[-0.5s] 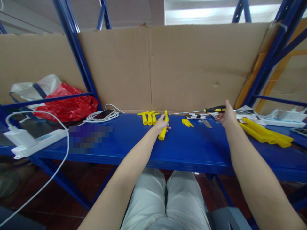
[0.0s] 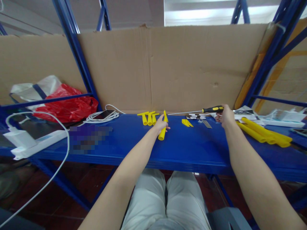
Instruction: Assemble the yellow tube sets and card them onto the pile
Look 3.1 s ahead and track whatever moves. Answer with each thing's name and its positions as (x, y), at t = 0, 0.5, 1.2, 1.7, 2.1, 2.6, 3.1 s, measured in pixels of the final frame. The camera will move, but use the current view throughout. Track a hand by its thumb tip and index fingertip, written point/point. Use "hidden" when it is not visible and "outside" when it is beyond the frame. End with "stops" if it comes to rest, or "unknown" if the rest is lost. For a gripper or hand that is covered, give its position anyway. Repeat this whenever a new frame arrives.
right hand: (221, 104)/(219, 107) (227, 98)/(222, 107) (227, 103)/(224, 105) (228, 101)/(227, 104) (228, 100)/(227, 104) (228, 97)/(227, 104) (227, 97)/(227, 103)

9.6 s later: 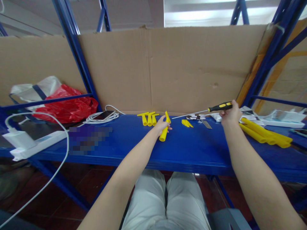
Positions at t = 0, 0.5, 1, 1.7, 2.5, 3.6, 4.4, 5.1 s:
black and yellow screwdriver: (210, 109) (205, 114) (190, 126) (190, 129) stops
black and white packaging card: (196, 117) (196, 117) (196, 117) (196, 117) (196, 117) hidden (199, 106) (181, 116)
left hand: (170, 126)/(166, 115) (170, 125)/(165, 115) (170, 126)/(166, 115) (167, 122)/(168, 117) (169, 124)/(167, 119) (169, 123)/(168, 119) (169, 123)/(168, 119) (171, 123)/(171, 120)
right hand: (232, 102)/(232, 105) (224, 103)/(227, 107) (201, 120)/(203, 124) (199, 126)/(203, 130) (203, 124)/(205, 130) unknown

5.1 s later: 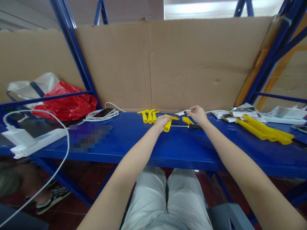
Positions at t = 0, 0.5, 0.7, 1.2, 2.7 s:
yellow T-shaped tube piece: (168, 125) (168, 125) (167, 125) (166, 123) (161, 115)
left hand: (171, 120)/(172, 117) (171, 120)/(171, 119) (170, 120)/(169, 118) (168, 117)/(168, 115) (157, 111)/(154, 108)
right hand: (186, 112)/(189, 110) (181, 115)/(185, 112) (180, 114)/(186, 111) (180, 114)/(185, 108) (183, 117)/(186, 114)

